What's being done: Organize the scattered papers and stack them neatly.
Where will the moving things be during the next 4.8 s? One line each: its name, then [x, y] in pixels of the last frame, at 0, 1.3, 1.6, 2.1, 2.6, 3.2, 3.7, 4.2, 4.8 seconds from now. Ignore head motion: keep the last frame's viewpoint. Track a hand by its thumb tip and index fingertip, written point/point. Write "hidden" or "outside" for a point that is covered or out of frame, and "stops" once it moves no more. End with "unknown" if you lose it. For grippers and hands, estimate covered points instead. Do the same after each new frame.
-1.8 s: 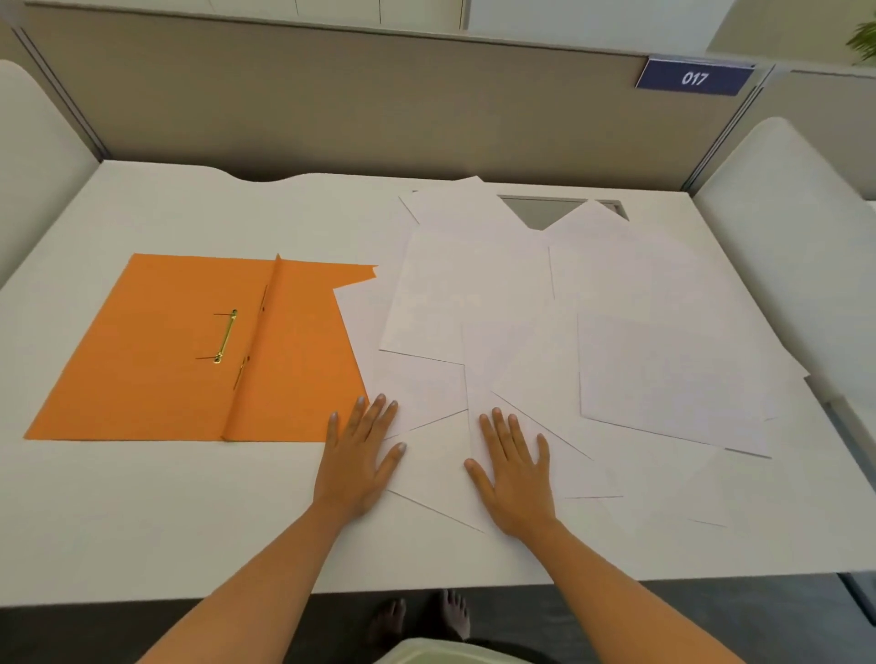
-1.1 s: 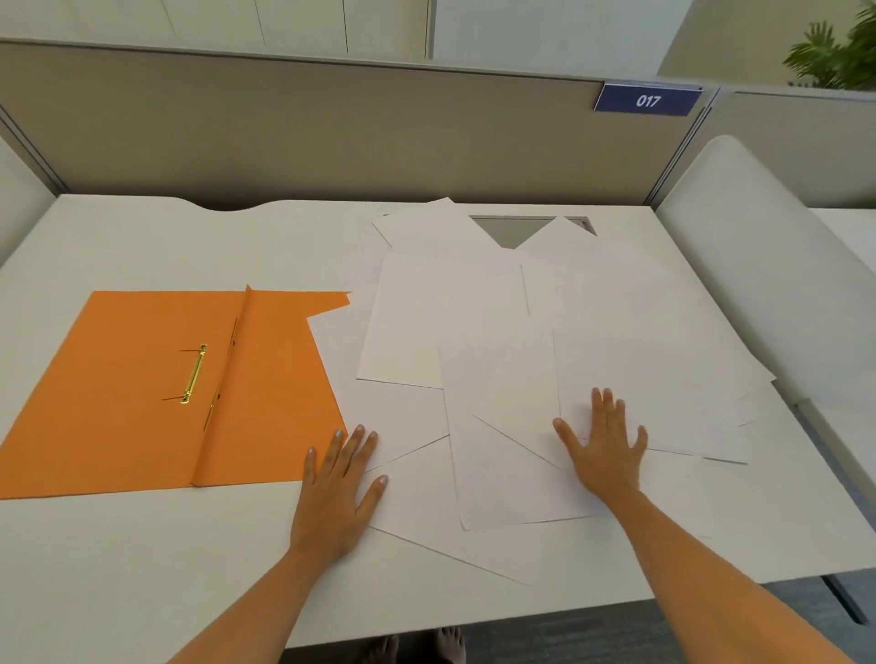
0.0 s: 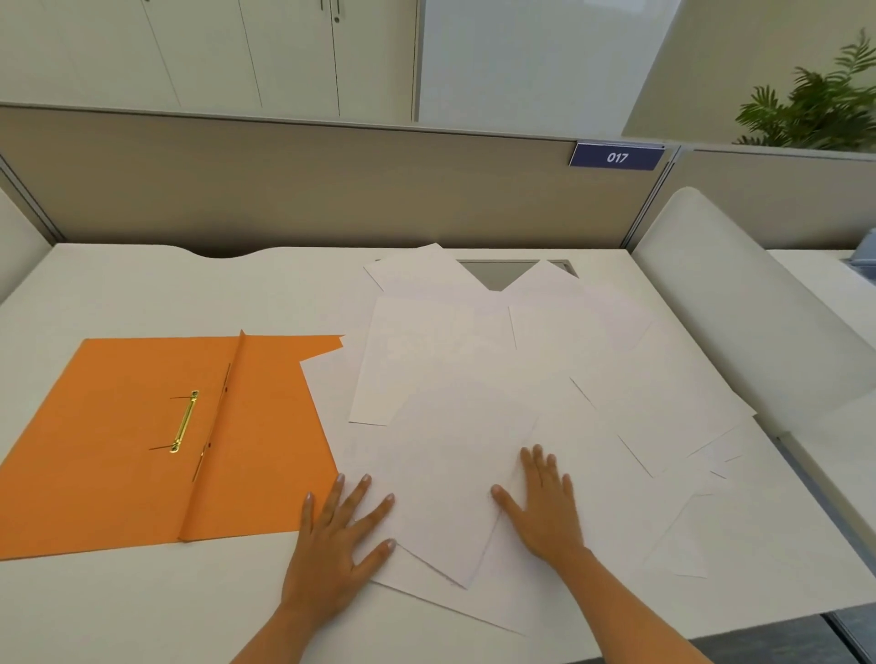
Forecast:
stack of white papers: [445, 465] [386, 433] [379, 431] [374, 428] [378, 421] [373, 412] [366, 409] [352, 408] [328, 412]
left hand: [389, 539]/[389, 494] [372, 514]/[361, 485] [399, 553]/[379, 483] [390, 533]/[369, 480] [368, 516]/[345, 473] [402, 561]/[373, 483] [382, 522]/[364, 484] [371, 515]/[355, 476] [349, 500]/[325, 472]
right hand: [497, 485]/[532, 447] [437, 461]/[449, 422] [444, 402]/[458, 378] [454, 483]/[465, 438] [453, 421]/[461, 406] [442, 390]/[457, 376] [446, 378]/[459, 352] [438, 380]/[452, 362] [429, 463]/[441, 431]

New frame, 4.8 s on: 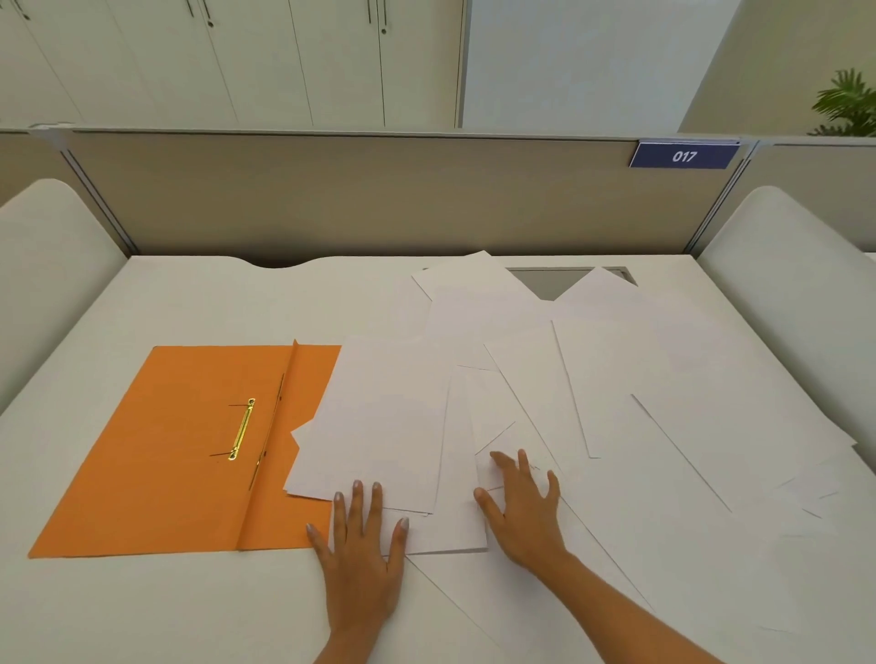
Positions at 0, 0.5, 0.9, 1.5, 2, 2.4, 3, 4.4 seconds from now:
stack of white papers: [383, 431] [401, 457] [413, 460] [414, 460] [405, 466] [405, 468] [409, 479] [413, 490]
left hand: [400, 520]/[375, 487] [379, 528]/[359, 493] [384, 508]/[363, 476] [373, 539]/[354, 491] [366, 529]/[332, 491] [369, 520]/[329, 491] [415, 590]/[342, 529] [367, 508]/[334, 477]
right hand: [482, 484]/[494, 450] [485, 499]/[499, 454] [495, 505]/[504, 462] [471, 535]/[497, 506] [451, 540]/[465, 485] [455, 530]/[483, 478] [457, 532]/[487, 457] [465, 524]/[481, 462]

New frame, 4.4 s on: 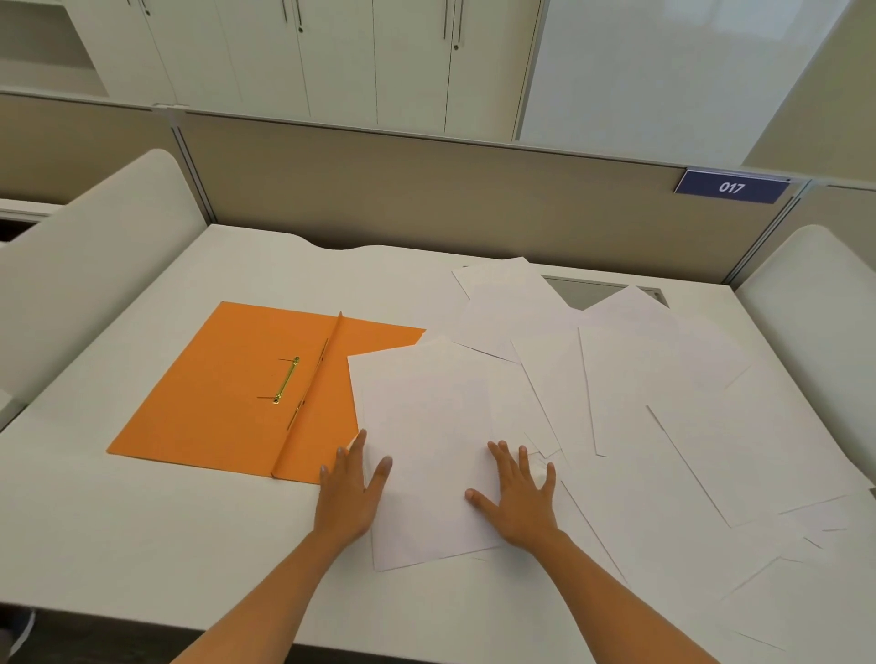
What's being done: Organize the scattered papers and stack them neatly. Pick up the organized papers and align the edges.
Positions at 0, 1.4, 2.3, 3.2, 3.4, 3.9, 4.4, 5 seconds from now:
stack of white papers: [428, 452] [428, 448] [428, 448] [424, 391] [447, 370] [468, 326] [474, 353] [483, 376]
left hand: [386, 459]/[360, 431] [411, 457]/[362, 428] [411, 462]/[363, 426] [375, 389]/[352, 366] [376, 358]/[367, 347] [417, 347]/[407, 325] [431, 331]/[420, 318] [440, 302]/[418, 286]
right hand: [471, 487]/[493, 440] [458, 450]/[509, 435] [457, 446]/[470, 426] [471, 425]/[464, 419] [489, 404]/[511, 370] [513, 377]/[511, 369] [512, 368]/[522, 359] [556, 331]/[557, 320]

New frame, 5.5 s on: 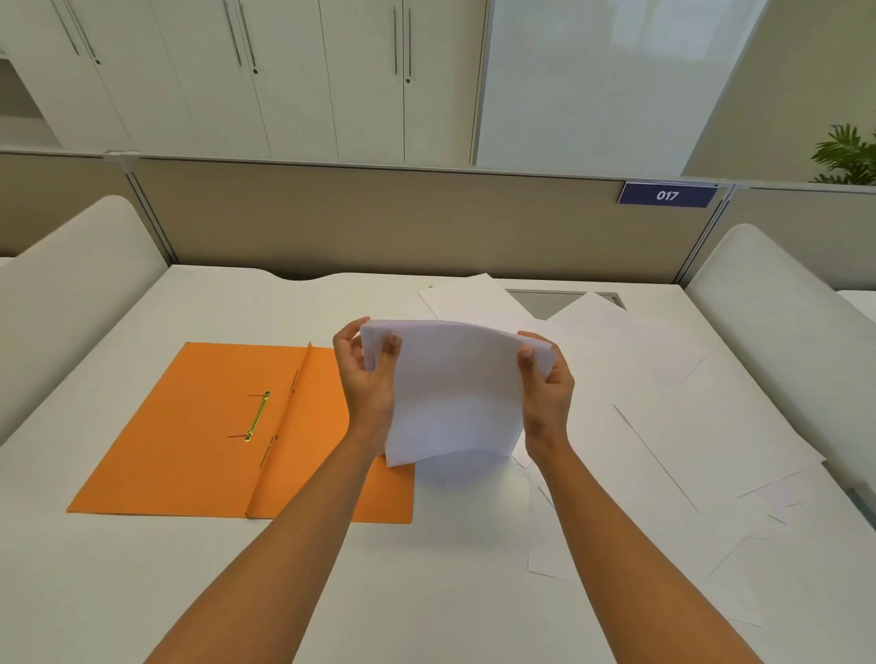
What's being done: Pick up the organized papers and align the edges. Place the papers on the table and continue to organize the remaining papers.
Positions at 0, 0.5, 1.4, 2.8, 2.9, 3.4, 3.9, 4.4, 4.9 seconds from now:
stack of white papers: [456, 387] [461, 384] [395, 406] [359, 447] stops
bunch of white papers: [647, 449] [647, 449] [647, 449] [647, 449] [627, 454] [574, 434] [540, 425] [529, 415] [527, 416]
left hand: [397, 333]/[372, 322] [416, 357]/[412, 363] [353, 443]/[344, 440] [439, 463]/[427, 435] [434, 468]/[426, 440] [431, 468]/[428, 438] [462, 500]/[446, 441] [463, 492]/[452, 445] [517, 539]/[514, 462]
right hand: [526, 341]/[519, 340] [507, 360]/[506, 369] [449, 470]/[452, 475] [634, 484]/[687, 472] [641, 500]/[686, 485] [575, 505]/[578, 479] [564, 427]/[588, 409] [545, 468]/[569, 438] [572, 426]/[596, 408]

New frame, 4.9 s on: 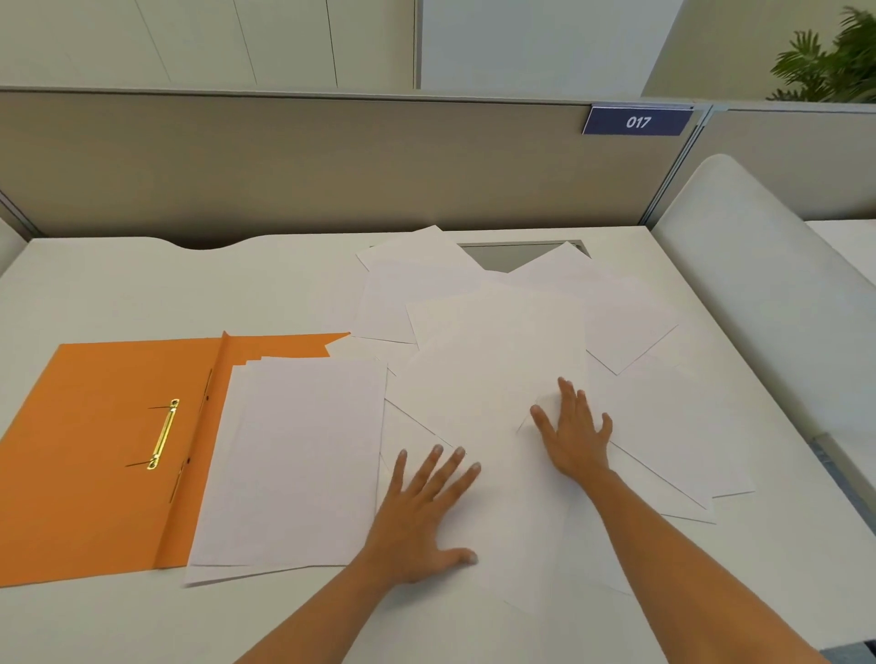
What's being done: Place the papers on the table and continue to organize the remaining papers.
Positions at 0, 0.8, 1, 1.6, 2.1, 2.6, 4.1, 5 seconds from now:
bunch of white papers: [486, 431] [493, 427] [494, 429] [487, 421] [481, 408] [502, 419] [480, 400] [444, 448]
white paper sheet: [664, 427] [664, 427] [664, 427] [664, 427] [664, 427] [664, 427] [664, 427] [645, 423]
left hand: [482, 554]/[475, 464] [484, 498]/[468, 416] [482, 499]/[473, 438] [478, 498]/[468, 448] [479, 502]/[464, 438] [457, 421]/[422, 380] [449, 395]/[402, 380] [414, 416]/[393, 413]
right hand: [538, 408]/[563, 383] [559, 397]/[604, 395] [550, 403]/[569, 405] [519, 380]/[521, 382] [510, 411]/[512, 394] [556, 476]/[578, 451] [521, 422]/[525, 401] [611, 458]/[655, 426]

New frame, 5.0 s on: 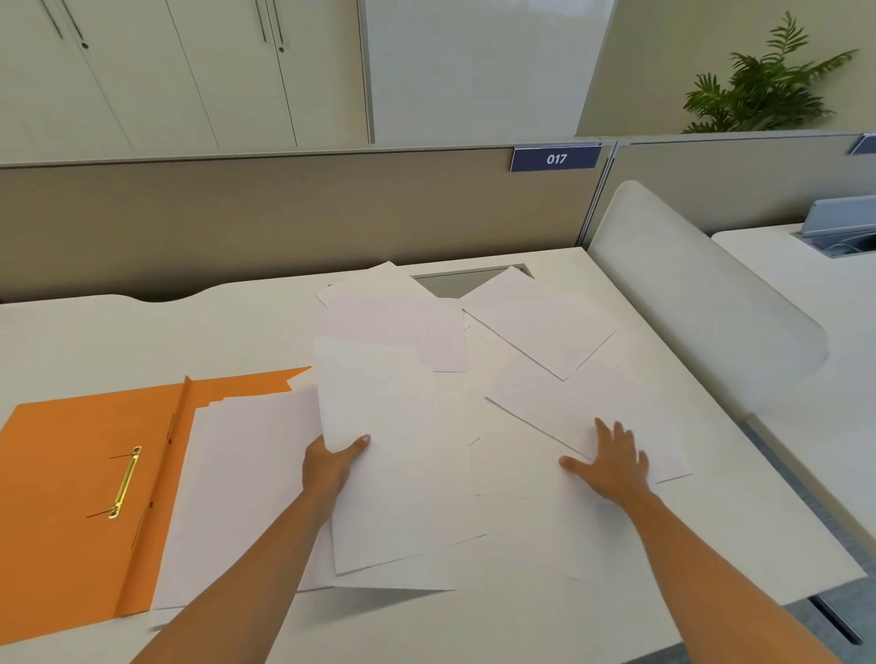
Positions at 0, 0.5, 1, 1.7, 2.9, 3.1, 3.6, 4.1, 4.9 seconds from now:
bunch of white papers: [397, 459] [395, 476] [393, 474] [385, 478] [395, 477] [396, 476] [418, 482] stops
white paper sheet: [582, 418] [558, 438] [555, 440] [424, 465] [396, 490] [397, 489] [419, 495] [423, 493] hidden
white paper sheet: hidden hidden hidden [561, 447] [577, 463] [570, 470] [580, 465] [590, 464] [441, 477]
left hand: [372, 436]/[354, 436] [365, 483]/[325, 445] [360, 479]/[313, 428] [337, 464]/[314, 433] [360, 501]/[317, 435] [362, 502]/[321, 432] [384, 505]/[347, 430] [388, 501]/[350, 428] [382, 434]/[365, 442]
right hand: [562, 457]/[600, 423] [550, 486]/[567, 446] [570, 519]/[540, 451] [398, 498]/[388, 452] [574, 515]/[591, 462] [558, 512]/[563, 462] [525, 486]/[539, 463] [553, 480]/[546, 421] [389, 476]/[394, 472]

